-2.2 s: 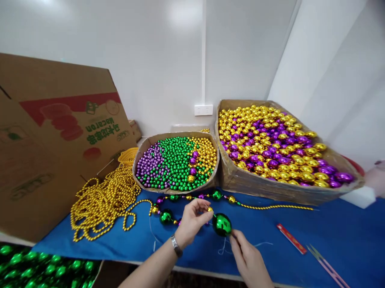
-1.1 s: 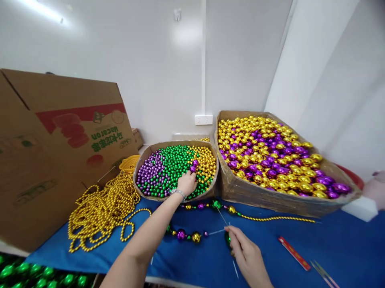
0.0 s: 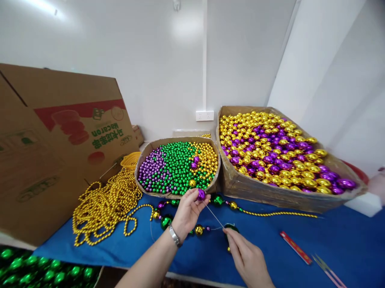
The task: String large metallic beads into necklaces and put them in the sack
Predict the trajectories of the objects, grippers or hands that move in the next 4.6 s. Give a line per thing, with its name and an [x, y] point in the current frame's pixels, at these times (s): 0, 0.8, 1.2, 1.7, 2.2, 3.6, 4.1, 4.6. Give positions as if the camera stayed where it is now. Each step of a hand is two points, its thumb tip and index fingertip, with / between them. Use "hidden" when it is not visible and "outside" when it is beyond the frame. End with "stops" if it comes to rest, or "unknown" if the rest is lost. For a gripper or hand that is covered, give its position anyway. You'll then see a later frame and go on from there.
large purple bead: [201, 194] [207, 204] [223, 222] [216, 223] [214, 223] [217, 225] stops
small green bead: hidden hidden hidden hidden [194, 196] [209, 215] [209, 215] [212, 213]
large gold bead: [192, 183] [192, 183] [192, 183] [192, 183] [192, 183] [197, 195] [199, 198] [205, 203]
left hand: [199, 191]/[198, 191] [209, 205]/[204, 200] [192, 196]/[194, 191] [186, 195]/[189, 193] [192, 194]/[194, 192] [196, 194]/[195, 191] [200, 197]/[200, 191] [209, 207]/[204, 196]

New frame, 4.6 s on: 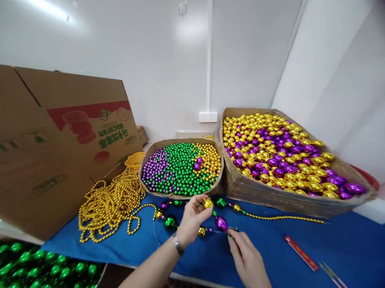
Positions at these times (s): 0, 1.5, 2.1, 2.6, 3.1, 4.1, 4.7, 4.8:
multicolored bead necklace: [177, 214] [177, 214] [177, 214] [177, 214] [177, 214] [191, 216] stops
long beading needle: [217, 218] [219, 218] [213, 220] [210, 222] [212, 225] hidden [278, 219] [287, 218]
large purple bead: [221, 224] [229, 232] [223, 233] [219, 235] [222, 237] [236, 260] hidden hidden
small green bead: [215, 214] [221, 221] [215, 223] [211, 224] [213, 226] hidden hidden [253, 261]
large gold bead: [208, 204] [214, 212] [208, 214] [204, 216] [205, 218] [234, 251] [258, 262] [263, 264]
small purple bead: hidden hidden hidden [181, 190] [192, 201] hidden hidden [272, 261]
left hand: [212, 208]/[207, 197] [167, 186]/[170, 185] [171, 192]/[173, 191] [181, 187]/[183, 187] [192, 199]/[195, 200] [237, 235]/[243, 237] [265, 284]/[265, 254] [257, 273]/[256, 256]
right hand: [230, 239]/[225, 230] [235, 236]/[233, 226] [229, 238]/[227, 228] [226, 238]/[224, 229] [229, 241]/[227, 231] [238, 250]/[231, 236] [265, 240]/[259, 238] [277, 240]/[270, 238]

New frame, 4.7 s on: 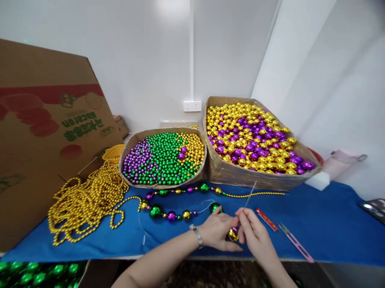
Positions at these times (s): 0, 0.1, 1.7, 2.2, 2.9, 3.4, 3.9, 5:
multicolored bead necklace: [174, 204] [175, 204] [166, 205] stops
long beading needle: [250, 196] [257, 194] [249, 194] [223, 205] [195, 225] [194, 226] [196, 224] [202, 213]
large green bead: [215, 209] [215, 207] [166, 213] stops
small green bead: hidden [230, 234] [211, 218] stops
large gold bead: [233, 234] [238, 234] [221, 220] stops
small purple bead: hidden [244, 231] [227, 225] stops
large green bead: hidden hidden hidden hidden [111, 218] [175, 205] [177, 207] [208, 219]
left hand: [239, 249]/[240, 226] [233, 242]/[233, 229] unknown
right hand: [240, 215]/[235, 214] [248, 214]/[243, 213] [249, 214]/[243, 211] [229, 222]/[223, 218] [208, 245]/[202, 238] [213, 248]/[204, 239] [215, 247]/[206, 236] [220, 236]/[213, 227]

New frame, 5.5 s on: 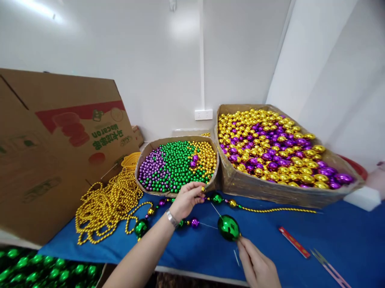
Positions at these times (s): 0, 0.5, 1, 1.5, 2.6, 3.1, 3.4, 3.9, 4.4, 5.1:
multicolored bead necklace: [183, 213] [183, 213] [183, 213] [186, 211] [186, 198] [177, 201] stops
long beading needle: [222, 218] [221, 223] [229, 240] [250, 214] [284, 210] [259, 209] [244, 209] [220, 209] [220, 215] [219, 214]
large green bead: [229, 228] [227, 230] [227, 243] [243, 252] hidden [219, 212] stops
small gold bead: [203, 189] [207, 204] [222, 219] [239, 236] [233, 228] stops
large purple bead: [193, 164] [193, 164] [193, 164] [193, 164] [193, 164] [195, 165] [197, 165] [207, 190] [206, 195] [224, 222]
left hand: [202, 187]/[205, 185] [206, 202]/[210, 200] [217, 227]/[218, 229] [240, 226]/[242, 210] [248, 211]/[254, 206] [203, 159]/[203, 156] [203, 167]/[202, 162] [205, 183]/[207, 183] [204, 188]/[206, 188] [210, 200]/[209, 192]
right hand: [241, 248]/[235, 239] [241, 250]/[234, 240] [243, 253]/[238, 247] [253, 234]/[245, 230] [284, 229]/[275, 225] unknown

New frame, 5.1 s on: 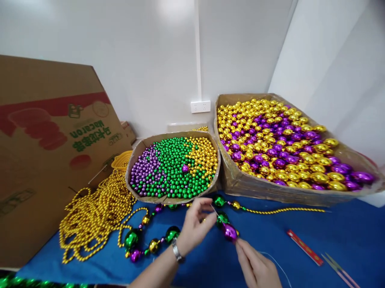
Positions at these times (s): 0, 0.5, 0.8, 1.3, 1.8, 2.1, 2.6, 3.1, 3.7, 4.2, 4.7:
multicolored bead necklace: [173, 222] [173, 222] [173, 222] [173, 222] [173, 222] [173, 222] [173, 222] [189, 227] [200, 229] [201, 220] [222, 221]
long beading needle: [223, 224] [217, 220] [218, 222] [222, 229] [225, 230] [226, 232] [237, 239] [282, 238] [335, 235] outside hidden
large purple bead: [229, 232] [226, 230] [226, 232] [229, 237] [230, 239] [231, 240] [237, 243] [245, 255] [242, 241] [239, 228] [254, 234]
small green bead: hidden hidden [203, 196] [207, 205] [209, 205] [211, 207] [236, 233] [238, 232] [240, 231] [242, 230] [255, 236]
left hand: [213, 212]/[211, 200] [195, 186]/[197, 184] [201, 193]/[204, 193] [206, 201]/[206, 201] [209, 204]/[207, 201] [211, 206]/[208, 202] [233, 228]/[233, 225] [251, 238]/[255, 243] [251, 234]/[250, 240] [246, 214]/[245, 220] [260, 198]/[256, 203]
right hand: [241, 250]/[232, 239] [237, 249]/[229, 238] [237, 250]/[229, 239] [242, 255]/[232, 243] [244, 258]/[233, 245] [245, 261]/[234, 247] [246, 252]/[240, 246] [253, 239]/[247, 232] [359, 223]/[350, 232] outside unknown

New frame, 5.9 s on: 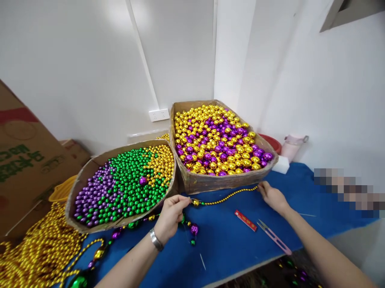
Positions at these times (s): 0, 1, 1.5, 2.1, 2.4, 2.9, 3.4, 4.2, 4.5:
multicolored bead necklace: [141, 232] [104, 284] outside outside outside outside outside outside outside
small green bead: [193, 242] [187, 256] [187, 256] hidden hidden hidden hidden hidden hidden
left hand: [191, 198]/[189, 203] [215, 235]/[214, 237] [211, 227]/[210, 231] [205, 230]/[203, 234] [221, 254]/[217, 255] [208, 232]/[204, 238] [206, 243]/[209, 241] [204, 243]/[205, 239] [203, 257]/[213, 255]
right hand: [258, 187]/[258, 188] [208, 221]/[203, 221] [232, 207]/[228, 216] [282, 81]/[312, 98] [123, 185]/[124, 196] [205, 219]/[200, 213] [214, 241]/[207, 241] [207, 273]/[204, 276] [207, 242]/[201, 242]

